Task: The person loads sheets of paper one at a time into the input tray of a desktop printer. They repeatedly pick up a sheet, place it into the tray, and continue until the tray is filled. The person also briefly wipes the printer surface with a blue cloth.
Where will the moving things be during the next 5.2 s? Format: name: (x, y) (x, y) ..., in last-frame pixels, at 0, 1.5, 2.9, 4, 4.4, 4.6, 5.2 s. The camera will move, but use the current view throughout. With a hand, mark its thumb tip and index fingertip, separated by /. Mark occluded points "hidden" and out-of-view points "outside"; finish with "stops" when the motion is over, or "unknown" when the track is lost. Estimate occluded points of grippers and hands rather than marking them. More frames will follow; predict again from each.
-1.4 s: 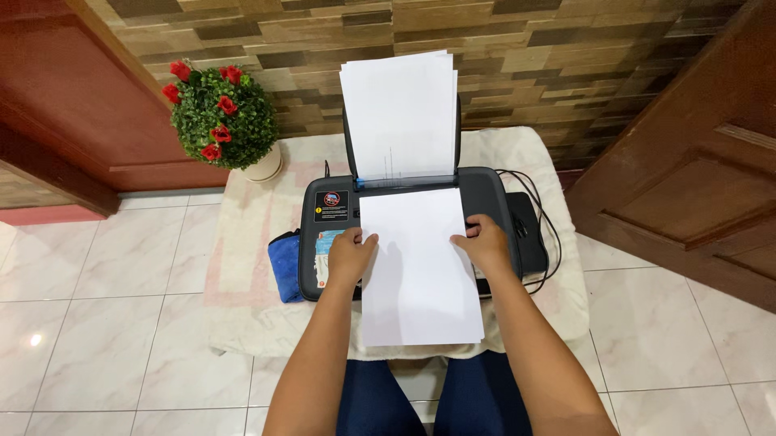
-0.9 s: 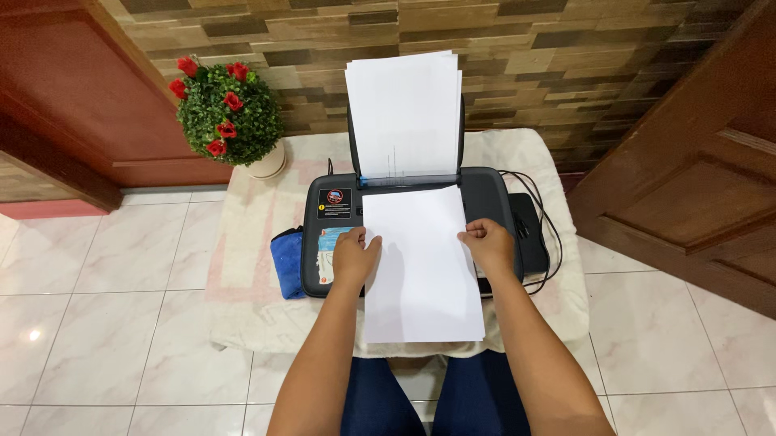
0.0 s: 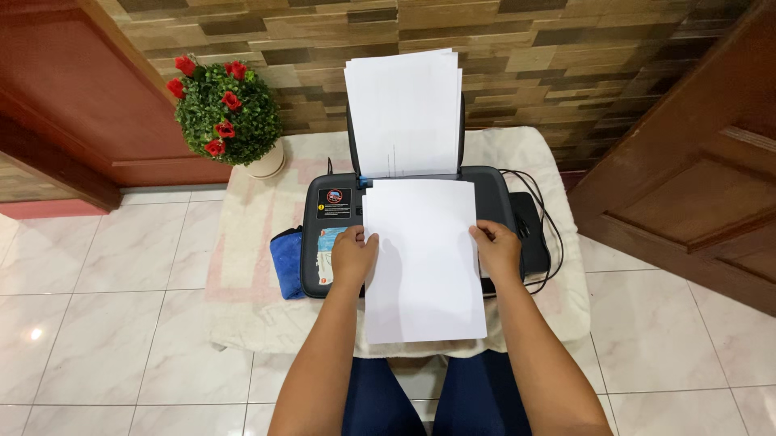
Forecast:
white paper sheet: (422, 258) (416, 238) (401, 109) (403, 130) (406, 143) (404, 131) (402, 119)
left hand: (376, 235)/(362, 230) (362, 218)/(353, 213) (357, 136)/(343, 111) (366, 148)/(355, 132) (378, 162)/(354, 142) (381, 161)/(356, 135) (389, 163)/(365, 134)
right hand: (471, 228)/(476, 225) (466, 212)/(463, 205) (464, 124)/(467, 101) (452, 145)/(457, 126) (445, 160)/(455, 142) (443, 158)/(462, 124) (439, 165)/(453, 130)

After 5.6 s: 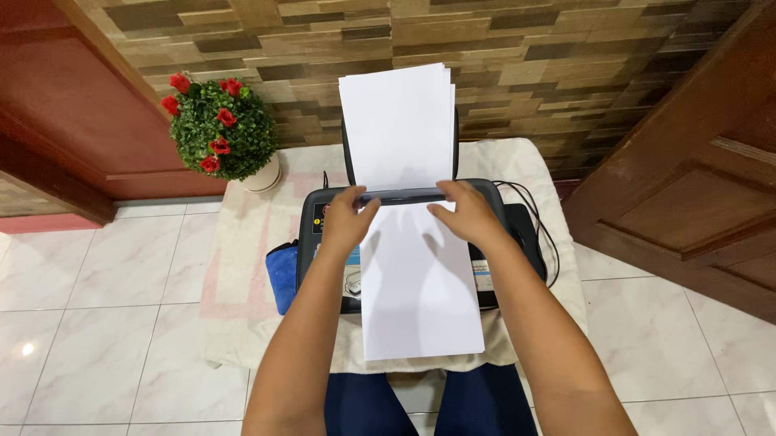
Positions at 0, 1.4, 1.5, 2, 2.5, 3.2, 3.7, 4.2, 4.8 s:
white paper sheet: (418, 277) (415, 278) (416, 278) (417, 278) (418, 275) (413, 273) (409, 250) (408, 245) (408, 223)
left hand: (378, 203)/(363, 189) (373, 258)/(359, 252) (372, 259)/(359, 252) (372, 260)/(359, 252) (372, 259)/(359, 251) (359, 247)/(353, 243) (356, 230)/(349, 229) (365, 230)/(360, 218) (367, 217)/(356, 199)
right hand: (430, 208)/(439, 186) (453, 255)/(466, 250) (454, 254)/(466, 251) (460, 251)/(468, 247) (466, 247)/(470, 244) (461, 241)/(466, 238) (459, 229)/(457, 220) (456, 225)/(456, 214) (455, 212)/(458, 194)

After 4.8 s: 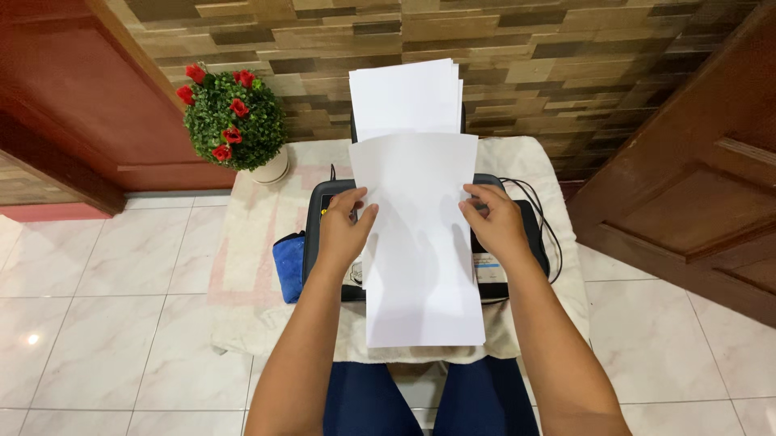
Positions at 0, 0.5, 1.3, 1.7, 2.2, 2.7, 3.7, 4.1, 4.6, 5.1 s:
white paper sheet: (416, 212) (414, 162) (404, 121) (406, 123) (406, 126) (407, 127) (412, 123) (414, 132) (412, 135) (410, 145)
left hand: (374, 208)/(364, 191) (373, 184)/(358, 160) (369, 156)/(353, 130) (372, 154)/(356, 130) (373, 149)/(358, 127) (372, 147)/(358, 127) (369, 141)/(360, 127) (371, 146)/(363, 131) (373, 150)/(363, 136) (386, 175)/(360, 153)
right hand: (461, 205)/(464, 188) (465, 174)/(468, 151) (457, 154)/(461, 129) (456, 154)/(460, 129) (456, 153)/(460, 130) (454, 150)/(458, 125) (460, 141)/(465, 117) (459, 147)/(463, 125) (455, 152)/(460, 131) (439, 176)/(449, 144)

